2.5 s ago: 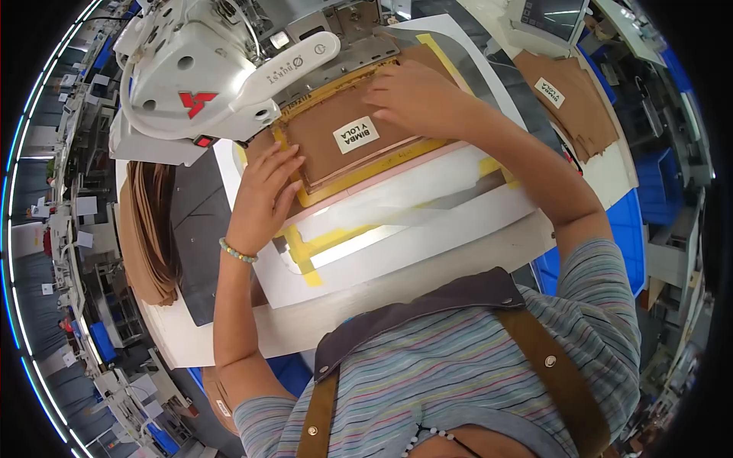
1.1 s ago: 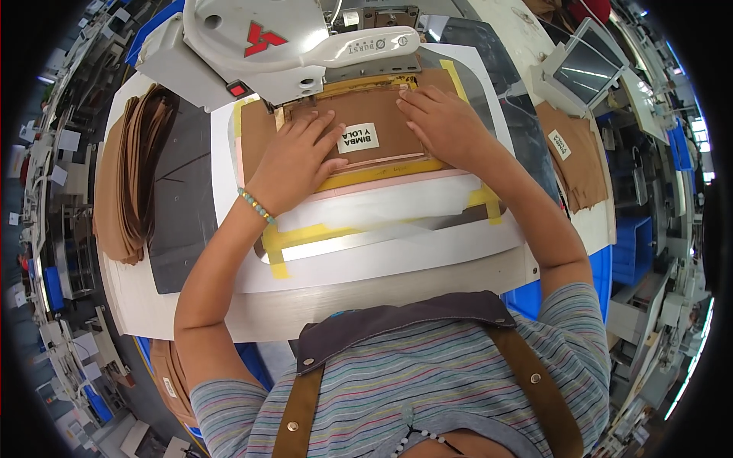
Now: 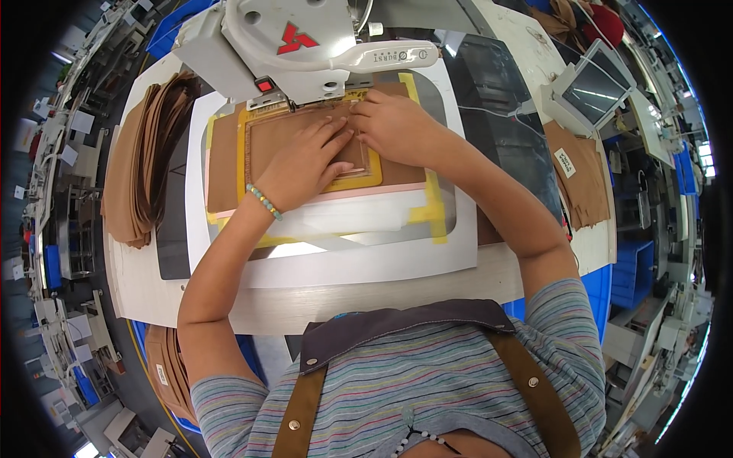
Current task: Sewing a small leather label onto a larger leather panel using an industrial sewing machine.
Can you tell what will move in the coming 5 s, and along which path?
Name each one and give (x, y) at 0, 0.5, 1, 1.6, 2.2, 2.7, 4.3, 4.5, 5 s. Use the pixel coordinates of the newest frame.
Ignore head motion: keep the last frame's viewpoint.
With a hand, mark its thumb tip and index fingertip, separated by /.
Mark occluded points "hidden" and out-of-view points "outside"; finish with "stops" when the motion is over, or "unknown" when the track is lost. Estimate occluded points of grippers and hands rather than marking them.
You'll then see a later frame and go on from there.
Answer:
brown leather panel with white label: (312, 143) (293, 147) (293, 141) (291, 136) (284, 123) (283, 102) (341, 87) (352, 84) (146, 195)
white backing strip: hidden hidden hidden hidden hidden hidden (376, 147) (361, 136) (395, 100)
left hand: (344, 166)/(348, 133) (326, 156)/(331, 125) (310, 194)/(325, 162) (308, 187)/(326, 156) (312, 157)/(322, 129) (310, 127)/(317, 107) (254, 108)/(233, 108) (266, 109)/(251, 101) (88, 238)/(87, 236)
right hand: (364, 141)/(357, 126) (387, 160)/(377, 144) (355, 196)/(340, 176) (356, 193)/(338, 171) (377, 140)/(369, 132) (377, 138)/(370, 130) (362, 145)/(368, 138) (382, 137)/(386, 134) (410, 107)/(406, 102)

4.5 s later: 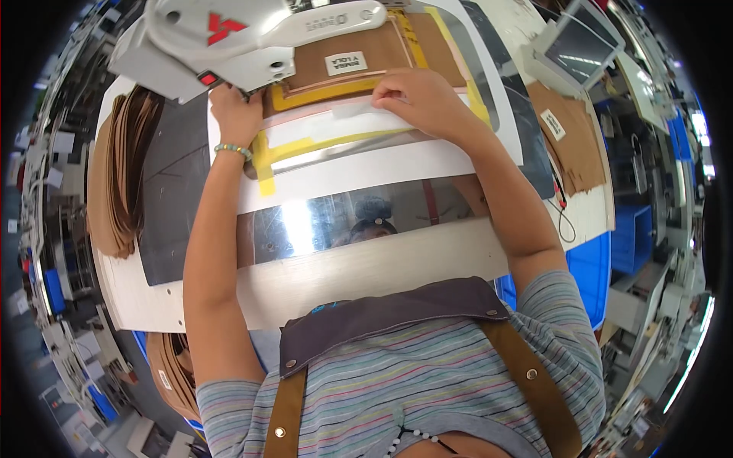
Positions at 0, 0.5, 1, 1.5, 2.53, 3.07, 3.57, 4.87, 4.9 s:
brown leather panel with white label: (341, 60) (143, 198) (170, 376) (171, 374) (165, 368) stops
white backing strip: (357, 108) (387, 71) (372, 81) (375, 84) hidden (317, 82) (343, 69) (354, 68) (351, 68)
left hand: (259, 91)/(243, 84) (94, 242)/(92, 239) (189, 419)/(184, 417) (179, 380)/(176, 387) (124, 355)/(123, 364) (300, 156)/(286, 120) (306, 141)/(287, 109) stops
right hand: (377, 106)/(381, 104) (402, 77)/(397, 73) (399, 81)/(393, 78) (401, 85)/(397, 81) (378, 41)/(375, 30) (336, 85)/(339, 79) (366, 57)/(371, 53) (376, 32)/(378, 39) (366, 35)/(367, 42)

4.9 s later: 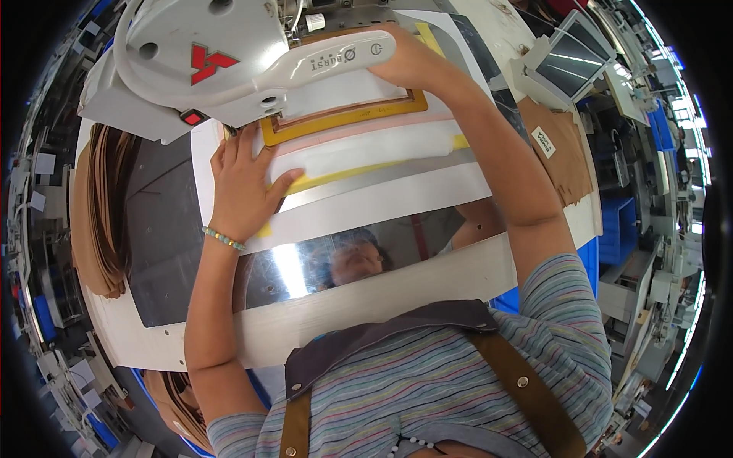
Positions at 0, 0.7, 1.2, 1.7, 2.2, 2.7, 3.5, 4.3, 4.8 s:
large brown leather panel: hidden hidden (89, 230) (82, 234) (90, 202) (121, 206) (149, 204) (255, 139) (352, 90)
left hand: (294, 172)/(273, 139) (304, 166)/(277, 135) (313, 160)/(284, 124) (102, 156)/(100, 152) (82, 183)/(82, 184) (169, 204)/(169, 196) (177, 273)/(171, 265) (187, 208)/(192, 181) (225, 173)/(234, 144)
right hand: (355, 55)/(354, 63) (299, 100)/(290, 102) (388, 89)/(386, 93) (451, 75)/(432, 71) (459, 72)/(448, 71) (377, 130)/(360, 133) (255, 177)/(244, 173) (385, 134)/(380, 129) (452, 132)/(451, 107)

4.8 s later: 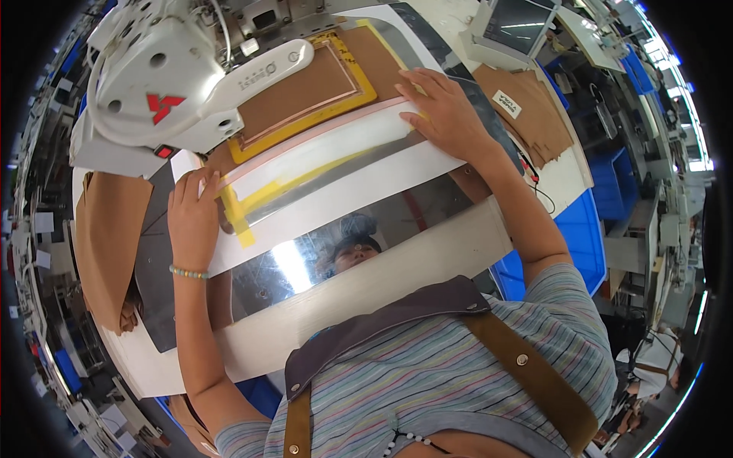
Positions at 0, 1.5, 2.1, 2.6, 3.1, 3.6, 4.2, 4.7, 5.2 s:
large brown leather panel: (300, 97) (305, 97) (303, 99) (302, 101) (302, 99) (301, 96) (310, 84) (308, 119) (317, 136)
small brown leather piece with white label: (508, 104) (508, 104) (499, 65) (288, 97) (277, 104) (297, 90) (296, 85) (290, 118) (301, 137)
left hand: (209, 197)/(212, 169) (221, 200)/(212, 174) (215, 198)/(209, 173) (222, 143)/(222, 129) (225, 135)/(226, 118) (219, 142)/(219, 120) (214, 139)/(216, 118) (209, 144)/(207, 129) (216, 177)/(219, 162)
right hand: (411, 114)/(405, 91) (428, 95)/(425, 73) (506, 60)/(510, 59) (287, 88)/(274, 89) (277, 127)/(253, 138) (273, 127)/(251, 140) (261, 131)/(245, 141) (265, 119)/(244, 122) (274, 138)/(255, 143)

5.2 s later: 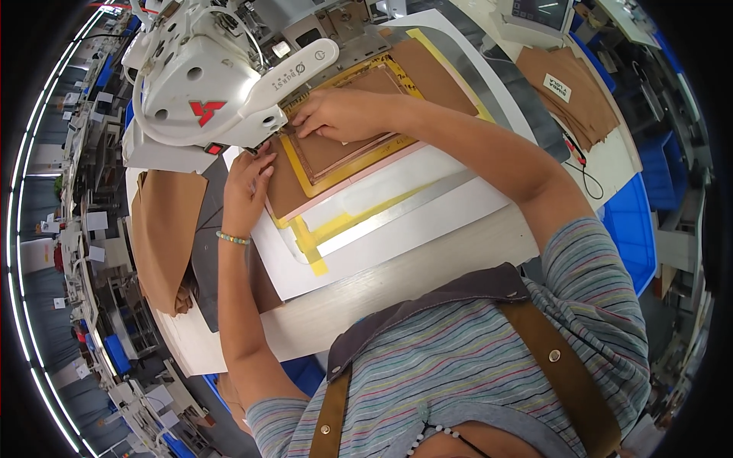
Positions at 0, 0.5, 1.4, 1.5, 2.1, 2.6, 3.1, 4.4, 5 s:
large brown leather panel: (361, 126) (360, 131) (354, 133) (353, 134) (328, 146) (301, 159) (282, 178) (275, 176) (268, 171)
small brown leather piece with white label: (347, 128) (361, 137) (357, 139) (355, 140) (333, 151) (303, 164) (281, 179) (266, 186) (260, 176)
left hand: (268, 170)/(270, 156) (298, 175)/(303, 159) (323, 173)/(322, 143) (324, 172)/(322, 144) (331, 168)/(330, 140) (326, 173)/(324, 144) (314, 176)/(308, 152) (309, 214)/(310, 180) (301, 192)/(303, 162)
right hand: (321, 131)/(304, 136) (412, 107)/(395, 95) (405, 105)/(388, 91) (403, 105)/(386, 93) (379, 119)/(362, 108) (351, 136)/(340, 125) (323, 153)/(317, 140) (352, 190)/(330, 186) (544, 151)/outside

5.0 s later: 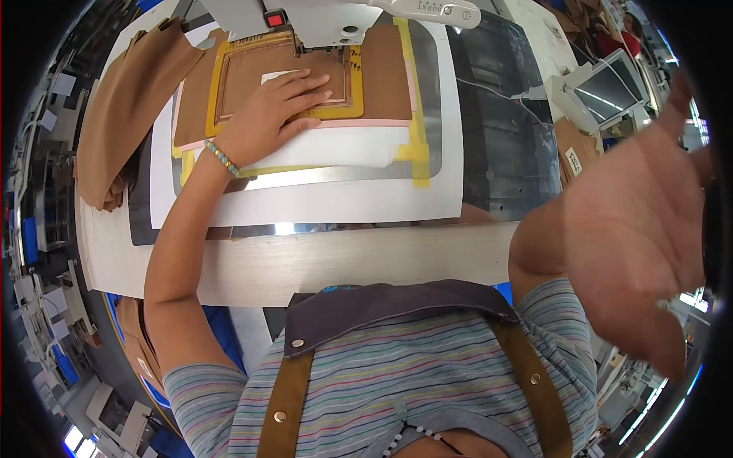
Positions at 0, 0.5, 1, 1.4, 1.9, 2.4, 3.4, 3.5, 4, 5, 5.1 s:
large brown leather panel: (286, 82) (285, 49) (288, 51) (294, 56) (324, 55) (390, 53) (389, 51) (367, 47) (114, 189) (132, 342) (132, 342)
small brown leather piece with white label: (281, 80) (279, 58) (282, 50) (285, 53) (322, 54) (396, 52) (399, 50) (379, 43) (96, 261) (136, 357) (136, 357)
white backing strip: hidden hidden hidden hidden (370, 111) (397, 111) (402, 104) (434, 73) (464, 41) (372, 55) (370, 55)
left hand: (308, 121)/(327, 92) (312, 95)/(324, 70) (316, 75)/(325, 59) (219, 69)/(222, 50) (184, 81)/(175, 66) (281, 51)/(270, 48) (296, 52)/(292, 44) (272, 40)/(270, 38) (78, 279)/(72, 272) (294, 146)/(296, 103) (312, 143)/(314, 99)

